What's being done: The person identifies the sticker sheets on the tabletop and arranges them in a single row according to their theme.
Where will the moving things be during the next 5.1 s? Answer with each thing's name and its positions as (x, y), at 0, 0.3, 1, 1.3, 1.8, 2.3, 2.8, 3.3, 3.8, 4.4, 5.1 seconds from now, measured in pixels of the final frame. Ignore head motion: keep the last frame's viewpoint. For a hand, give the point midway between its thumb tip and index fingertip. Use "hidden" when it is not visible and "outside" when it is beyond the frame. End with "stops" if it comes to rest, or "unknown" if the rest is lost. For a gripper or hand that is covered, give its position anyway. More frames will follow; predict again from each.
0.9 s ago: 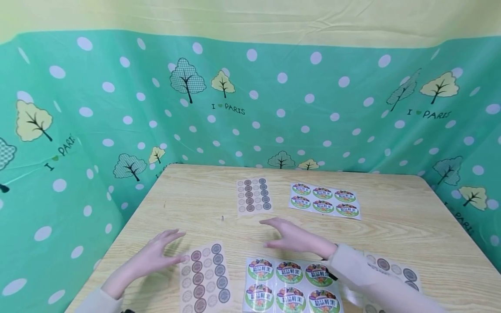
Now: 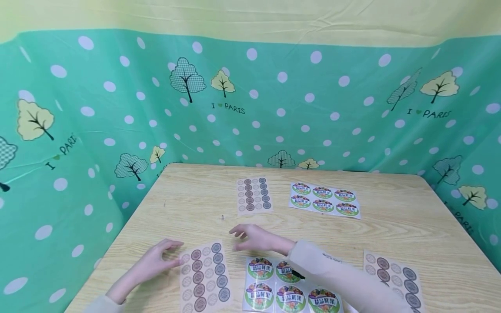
beige sheet of round brown and grey stickers: (204, 278) (204, 278) (204, 278) (204, 278) (205, 277) (205, 277) (202, 272) (198, 256) (190, 242) (184, 234) (182, 233)
left hand: (179, 255) (178, 256) (180, 260) (180, 261) (180, 262) (181, 263) (180, 250) (175, 233) (173, 218) (167, 212) (167, 211)
right hand: (228, 243) (222, 248) (216, 248) (216, 251) (217, 251) (216, 251) (214, 246) (211, 234) (207, 228) (200, 223) (200, 222)

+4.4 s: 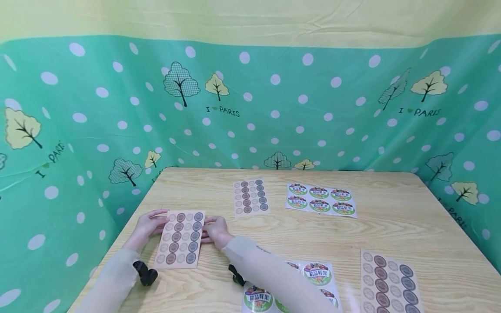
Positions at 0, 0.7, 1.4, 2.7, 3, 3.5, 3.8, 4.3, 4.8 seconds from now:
left hand: (163, 216) (163, 216) (161, 215) (213, 201) (223, 198) (228, 195) stops
right hand: (197, 227) (197, 225) (195, 224) (250, 200) (257, 197) (263, 195) stops

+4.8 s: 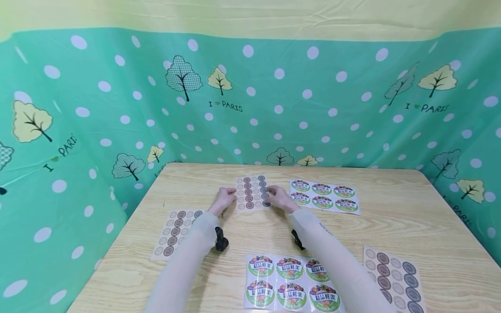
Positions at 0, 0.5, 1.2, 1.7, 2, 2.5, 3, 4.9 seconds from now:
beige sheet of round brown and grey stickers: (253, 192) (252, 193) (252, 192) (252, 190) (249, 193) (243, 198) (235, 205) (220, 229)
left hand: (233, 194) (232, 193) (233, 189) (232, 191) (230, 191) (222, 197) (213, 203) (198, 228)
right hand: (264, 194) (263, 194) (262, 196) (265, 192) (264, 193) (258, 200) (251, 206) (238, 231)

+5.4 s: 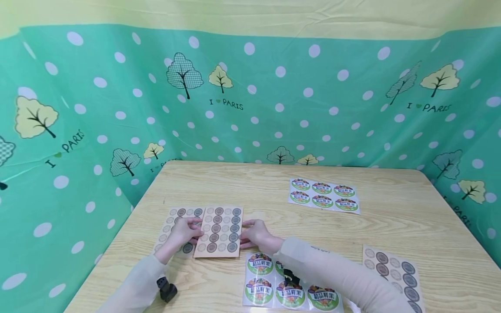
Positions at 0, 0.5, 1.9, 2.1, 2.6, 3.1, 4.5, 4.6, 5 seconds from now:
left hand: (198, 228) (197, 229) (203, 224) (208, 223) (227, 221) (252, 222) (322, 240) (327, 242) (347, 250)
right hand: (237, 233) (237, 233) (241, 232) (244, 232) (261, 234) (285, 234) (374, 244) (379, 245) (394, 251)

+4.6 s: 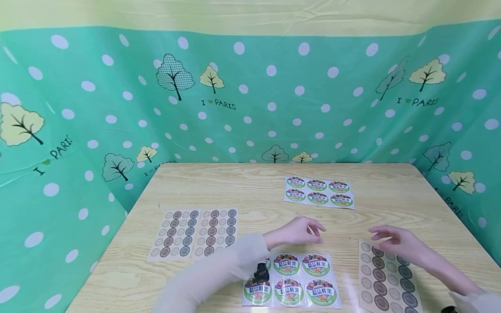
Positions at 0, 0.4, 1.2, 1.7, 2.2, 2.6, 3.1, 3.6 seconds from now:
left hand: (322, 239) (342, 246) (361, 249) (362, 249) (362, 248) (362, 249) (363, 251) (364, 253)
right hand: (373, 239) (388, 245) (400, 253) (403, 257) (403, 261) stops

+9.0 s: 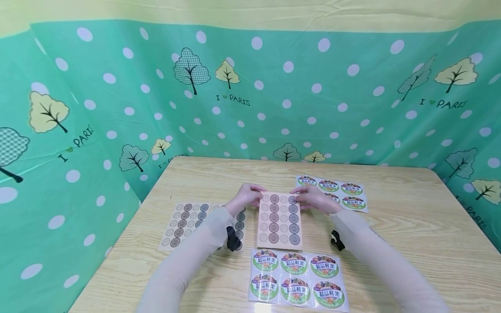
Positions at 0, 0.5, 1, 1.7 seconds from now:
beige sheet of round brown and grey stickers: (279, 219) (273, 219) (271, 222) (270, 226)
left hand: (261, 195) (257, 195) (254, 198) (252, 203)
right hand: (291, 197) (286, 197) (283, 200) (281, 205)

